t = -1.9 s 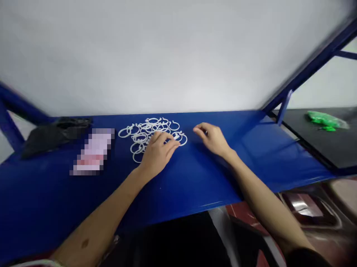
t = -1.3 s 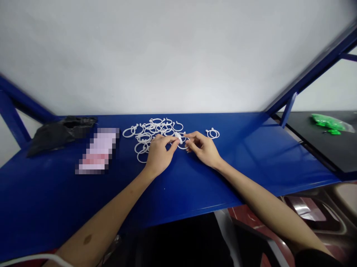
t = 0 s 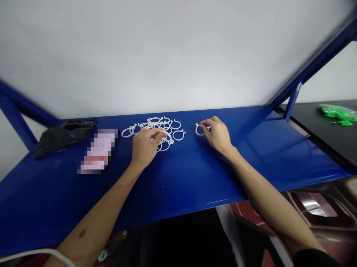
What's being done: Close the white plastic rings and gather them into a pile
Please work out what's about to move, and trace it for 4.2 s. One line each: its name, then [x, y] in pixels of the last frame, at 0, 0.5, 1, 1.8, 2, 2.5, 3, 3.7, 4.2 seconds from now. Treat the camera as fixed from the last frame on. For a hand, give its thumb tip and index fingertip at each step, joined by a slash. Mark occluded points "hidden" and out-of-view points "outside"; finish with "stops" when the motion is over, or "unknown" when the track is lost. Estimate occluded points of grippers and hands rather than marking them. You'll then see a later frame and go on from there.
white plastic ring: [200, 130] [211, 130] [211, 130] hidden hidden hidden hidden hidden hidden
white plastic ring: [165, 138] [170, 144] [179, 142] [188, 135] [212, 124] [209, 127] stops
white plastic ring: [178, 135] [178, 135] [178, 135] [178, 135] [178, 135] [178, 142] [182, 137] [178, 147] [178, 140]
left hand: [164, 133]/[167, 132] [170, 137]/[175, 137] [175, 137]/[176, 133] [179, 141]/[184, 132] [180, 145]/[183, 138] [180, 146]/[178, 146] [178, 137]/[178, 141] [176, 142]/[179, 145] [175, 133]/[176, 133]
right hand: [200, 125]/[199, 126] [183, 144]/[176, 138] [182, 139]/[183, 134] [188, 132]/[186, 135] [212, 118]/[210, 119] [215, 120]/[214, 120] [184, 136]/[183, 133] [181, 148]/[180, 152] [176, 147]/[177, 135]

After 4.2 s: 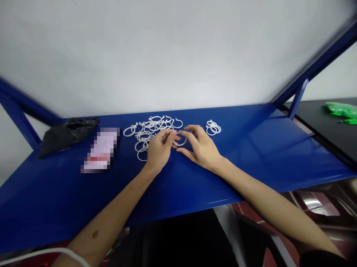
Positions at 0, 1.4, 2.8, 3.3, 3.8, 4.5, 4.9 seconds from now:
white plastic ring: [180, 139] [206, 133] [205, 131] [205, 131] [205, 131] hidden hidden
white plastic ring: [177, 123] [179, 127] [186, 150] [188, 151] [189, 142] [204, 128] [204, 128]
left hand: [176, 132]/[178, 132] [176, 129]/[178, 131] [186, 143]/[190, 141] [189, 145]/[189, 136] [188, 142]/[188, 146] [180, 139]/[184, 143] [180, 138]/[184, 143]
right hand: [178, 147]/[178, 134] [206, 136]/[207, 136] [192, 150]/[188, 149] [193, 144]/[192, 146] [192, 155]/[188, 150] [203, 129]/[201, 129] [204, 128]/[203, 128]

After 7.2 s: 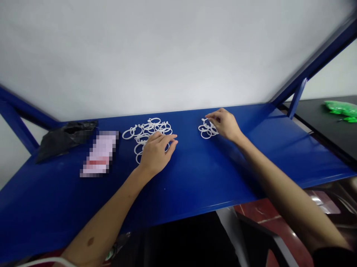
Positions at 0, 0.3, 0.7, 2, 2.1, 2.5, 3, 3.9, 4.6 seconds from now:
white plastic ring: hidden hidden hidden [176, 140] [176, 141] [178, 136] [177, 142] [204, 125] [206, 126]
left hand: [176, 141]/[178, 136] [175, 142]/[178, 141] [174, 141]/[176, 140] [177, 144]/[177, 143] [176, 142]/[176, 143] [177, 141]/[179, 143] [175, 139]/[174, 138] [176, 145]/[177, 146] [178, 143]/[181, 145]
right hand: [209, 118]/[204, 118] [211, 119]/[208, 119] [212, 114]/[209, 114] [180, 145]/[180, 143] [181, 146]/[180, 143] [182, 136]/[182, 133] [182, 143]/[180, 144] [207, 120]/[207, 121] [182, 140]/[181, 133]

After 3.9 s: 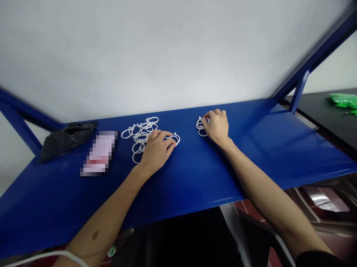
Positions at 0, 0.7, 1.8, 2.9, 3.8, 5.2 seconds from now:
white plastic ring: [174, 139] [178, 135] [172, 143] [184, 140] [180, 140] hidden
white plastic ring: hidden hidden [176, 153] [184, 151] [180, 144] [175, 137]
left hand: [175, 143]/[175, 144] [176, 141]/[179, 143] [170, 138]/[170, 141] [178, 146]/[177, 149] [184, 149]/[181, 142] [174, 141]/[175, 142]
right hand: [205, 118]/[205, 118] [179, 137]/[179, 131] [179, 142]/[175, 144] [186, 134]/[181, 136] [183, 136]/[181, 137] [190, 131]/[186, 128]

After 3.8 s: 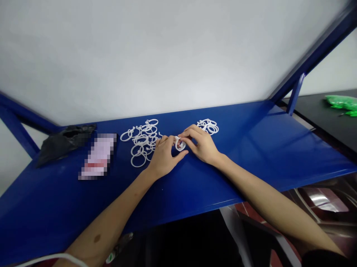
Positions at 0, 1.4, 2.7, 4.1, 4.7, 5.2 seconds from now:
white plastic ring: [180, 142] hidden [205, 137] [205, 137] [205, 137] hidden
white plastic ring: [180, 146] [176, 139] [175, 148] [215, 135] stops
white plastic ring: hidden hidden hidden [158, 137] [165, 138] [173, 137]
white plastic ring: hidden hidden hidden hidden [167, 148] [176, 149]
left hand: [184, 150]/[181, 144] [174, 143]/[175, 145] [171, 144]/[173, 152] [159, 134]/[160, 132] [160, 132]/[161, 132] [174, 147]/[176, 145]
right hand: [183, 138]/[180, 139] [190, 133]/[186, 130] [181, 147]/[178, 152] [216, 129]/[216, 130] [167, 142]/[169, 133] [176, 137]/[178, 135]

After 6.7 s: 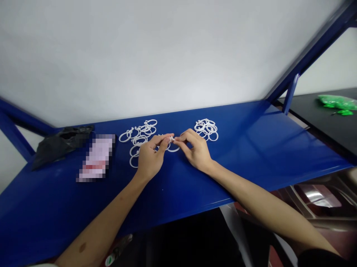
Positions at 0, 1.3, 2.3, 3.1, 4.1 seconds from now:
white plastic ring: [173, 145] [176, 148] [222, 128] hidden [219, 129]
white plastic ring: hidden hidden [165, 144] [175, 139] [180, 152]
left hand: [170, 137]/[173, 135] [176, 147]/[181, 137] [171, 147]/[168, 141] [175, 145]/[176, 147] [177, 150]/[181, 151]
right hand: [176, 141]/[177, 145] [183, 147]/[175, 152] [221, 127]/[220, 126] [214, 127]/[211, 124] [186, 154]/[180, 155]

